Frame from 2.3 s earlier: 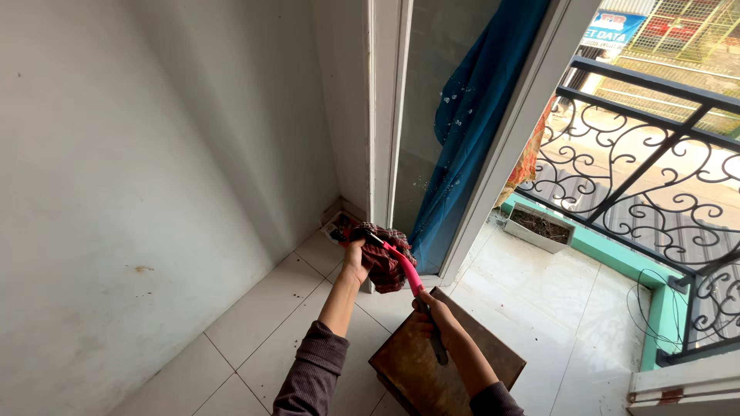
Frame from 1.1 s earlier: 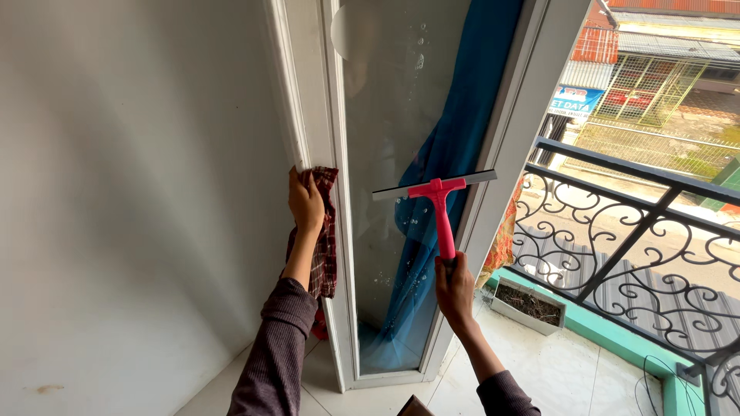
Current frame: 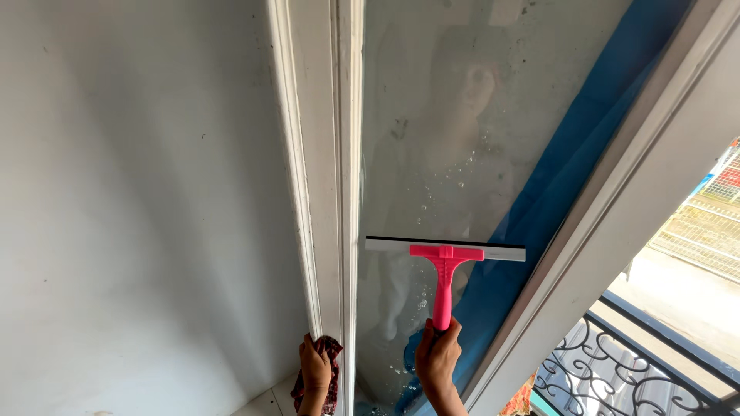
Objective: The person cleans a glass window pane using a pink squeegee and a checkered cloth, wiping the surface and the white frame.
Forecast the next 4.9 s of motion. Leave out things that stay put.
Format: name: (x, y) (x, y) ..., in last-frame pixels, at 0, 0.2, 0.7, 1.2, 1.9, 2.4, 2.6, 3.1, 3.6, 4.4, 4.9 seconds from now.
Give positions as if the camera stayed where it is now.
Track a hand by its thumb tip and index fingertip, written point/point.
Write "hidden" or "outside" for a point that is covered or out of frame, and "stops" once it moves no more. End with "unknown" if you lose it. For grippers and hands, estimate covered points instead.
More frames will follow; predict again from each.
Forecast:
pink squeegee: (444, 289) (445, 300) (497, 202) (544, 71) (467, 293) (529, 211) (584, 106) (597, 31) (610, 39) (534, 188) (494, 274)
red checkered cloth: (328, 372) (334, 381) (341, 310) (342, 312) (343, 314) (345, 318) (346, 314) (350, 319) stops
left hand: (321, 342)/(308, 330) (324, 347)/(310, 327) (332, 219)/(332, 201) (331, 216)/(334, 208) (337, 215)/(331, 205) (346, 222)/(339, 212) (346, 223)/(338, 212) (349, 222)/(339, 215) (351, 224)/(338, 216) (348, 226)/(337, 219) (345, 228)/(332, 217)
right hand: (431, 323)/(442, 317) (433, 331)/(444, 327) (472, 253)/(512, 235) (512, 136)/(536, 134) (456, 328)/(472, 332) (506, 262)/(530, 259) (555, 171)/(582, 168) (553, 94)/(574, 103) (573, 102)/(594, 113) (513, 226)/(528, 235) (477, 301)/(490, 309)

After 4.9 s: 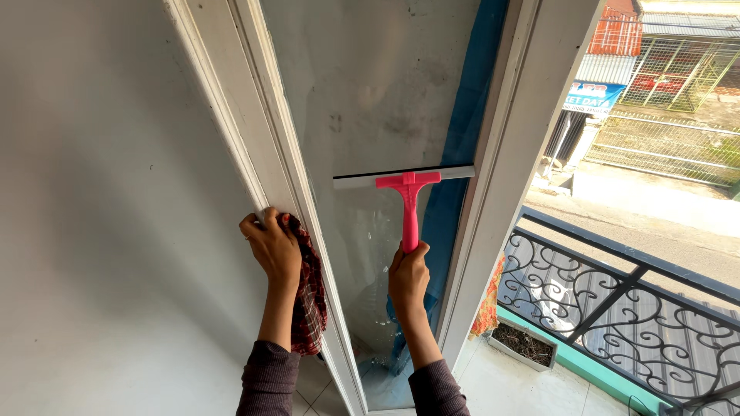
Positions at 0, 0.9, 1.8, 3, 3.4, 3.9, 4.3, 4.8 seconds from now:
pink squeegee: (410, 220) (406, 267) (404, 304) (370, 63) (359, 61) (370, 138) (374, 192) (378, 231)
red checkered cloth: (309, 289) (304, 292) (299, 295) (299, 287) (296, 288) (293, 290) stops
left hand: (284, 216)/(268, 210) (280, 214)/(266, 210) (270, 228)/(262, 212) (273, 231)/(265, 217) (274, 232)/(261, 217) stops
right hand: (402, 244)/(413, 246) (399, 289)/(407, 291) (397, 329)/(405, 329) (355, 117)/(371, 112) (346, 112)/(364, 115) (358, 181)/(375, 183) (364, 228)/(377, 228) (369, 263)/(381, 262)

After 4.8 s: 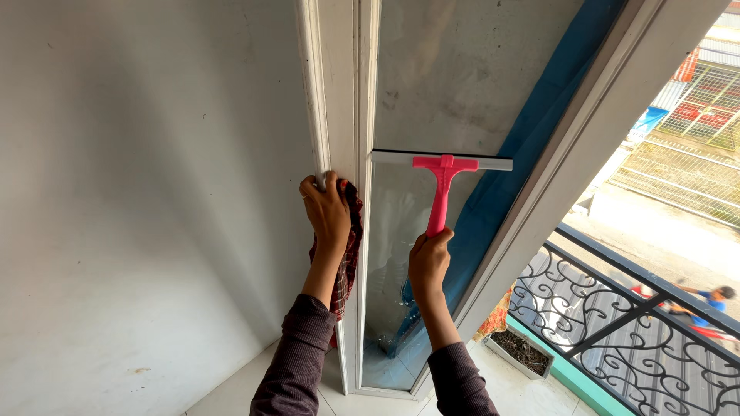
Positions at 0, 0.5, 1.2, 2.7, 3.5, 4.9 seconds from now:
pink squeegee: (439, 205) (429, 242) (419, 277) (463, 335) (497, 369) (476, 372)
red checkered cloth: (349, 248) (348, 250) (345, 251) (356, 277) (441, 363) (431, 358)
left hand: (337, 192)/(330, 173) (336, 190)/(329, 175) (329, 191)/(324, 173) (354, 201)/(340, 190) (423, 302)/(439, 314) (415, 300)/(425, 309)
right hand: (426, 233)/(437, 233) (418, 264)/(430, 263) (409, 297)/(421, 294) (457, 355)/(450, 367) (513, 398)/outside (481, 392)/outside

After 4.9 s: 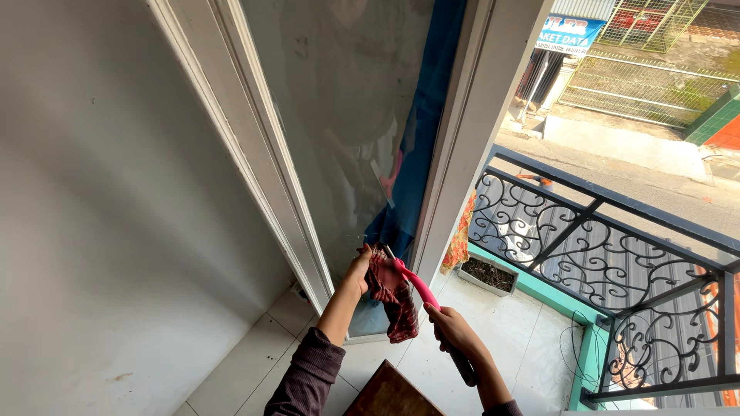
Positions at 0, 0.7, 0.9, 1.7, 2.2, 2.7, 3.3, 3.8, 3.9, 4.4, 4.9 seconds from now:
pink squeegee: (422, 289) (423, 297) (422, 300) (427, 224) (387, 165) (386, 208) (383, 223) (384, 231) (384, 234) (385, 247) (391, 271)
red checkered cloth: (391, 289) (381, 275) (380, 277) (362, 272) (344, 289) (343, 274) (332, 277) (326, 279) (327, 279) (325, 284) (336, 292)
left hand: (368, 243)/(380, 249) (357, 234)/(377, 241) (354, 232)/(366, 238) (335, 244)/(338, 252) (323, 261)/(341, 257) (315, 258)/(331, 256) (306, 259)/(322, 257) (301, 261)/(316, 259) (299, 261)/(315, 259) (299, 264)/(316, 264) (317, 270)/(333, 271)
right hand: (427, 303)/(432, 325) (427, 309)/(432, 332) (427, 313)/(432, 334) (425, 254)/(437, 247) (383, 190)/(395, 181) (381, 227)/(393, 225) (378, 238)/(388, 239) (378, 246)/(388, 247) (378, 248)/(388, 250) (381, 261)/(391, 263) (391, 292)/(399, 295)

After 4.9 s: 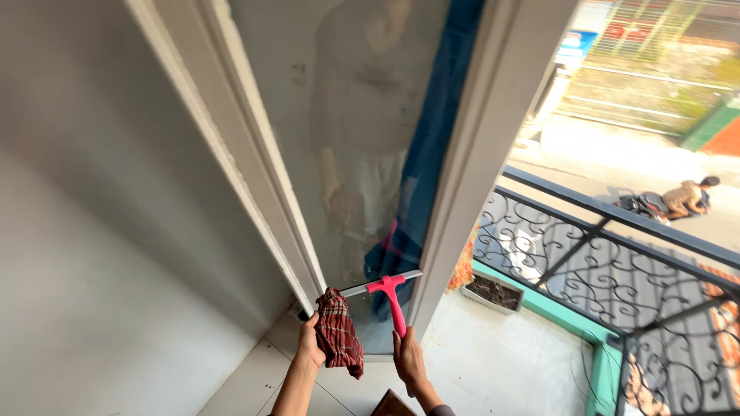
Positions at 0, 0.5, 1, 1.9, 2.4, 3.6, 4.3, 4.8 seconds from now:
pink squeegee: (395, 309) (442, 329) (471, 352) (465, 354) (454, 349) (410, 337) (400, 339) (369, 235)
red checkered cloth: (339, 333) (398, 332) (426, 323) (435, 339) (414, 339) (368, 323) (361, 323) (311, 291)
left hand: (318, 310)/(335, 309) (373, 298)/(390, 297) (419, 289)/(436, 296) (427, 291)/(443, 303) (403, 293)/(415, 295) (353, 288)/(369, 286) (335, 286)/(349, 284) (275, 275)/(290, 268)
right hand: (396, 331)/(405, 334) (447, 345)/(445, 361) (477, 366)/(470, 386) (475, 368)/(472, 391) (465, 368)/(462, 388) (428, 354)/(424, 373) (410, 352)/(412, 375) (370, 269)/(381, 255)

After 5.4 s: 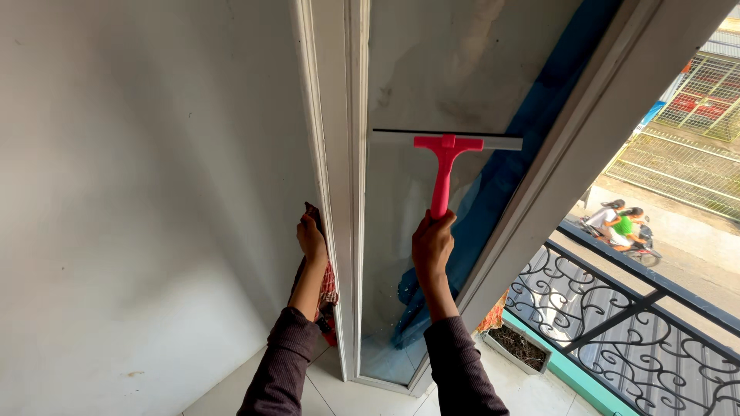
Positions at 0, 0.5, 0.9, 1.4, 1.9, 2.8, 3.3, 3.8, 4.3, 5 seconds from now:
pink squeegee: (443, 183) (433, 234) (460, 232) (559, 34) (538, 37) (461, 191) (451, 228) (445, 253) (445, 201) (463, 55)
red checkered cloth: (327, 277) (322, 278) (357, 288) (378, 278) (379, 284) (382, 285) (380, 290) (354, 284) stops
left hand: (305, 215)/(317, 224) (327, 199)/(316, 181) (349, 189)/(350, 169) (386, 203)/(377, 177) (383, 206)/(374, 183) (383, 212)/(375, 189) (364, 212)/(356, 192) (327, 204)/(327, 198) (338, 209)/(334, 205) (338, 216)/(334, 210)
right hand: (429, 211)/(441, 212) (425, 258)/(436, 261) (443, 263)/(456, 262) (533, 93)/(567, 68) (510, 93)/(522, 98) (447, 216)/(455, 221) (439, 251)/(448, 254) (436, 277)/(444, 280) (428, 236)/(438, 237) (434, 105)/(447, 114)

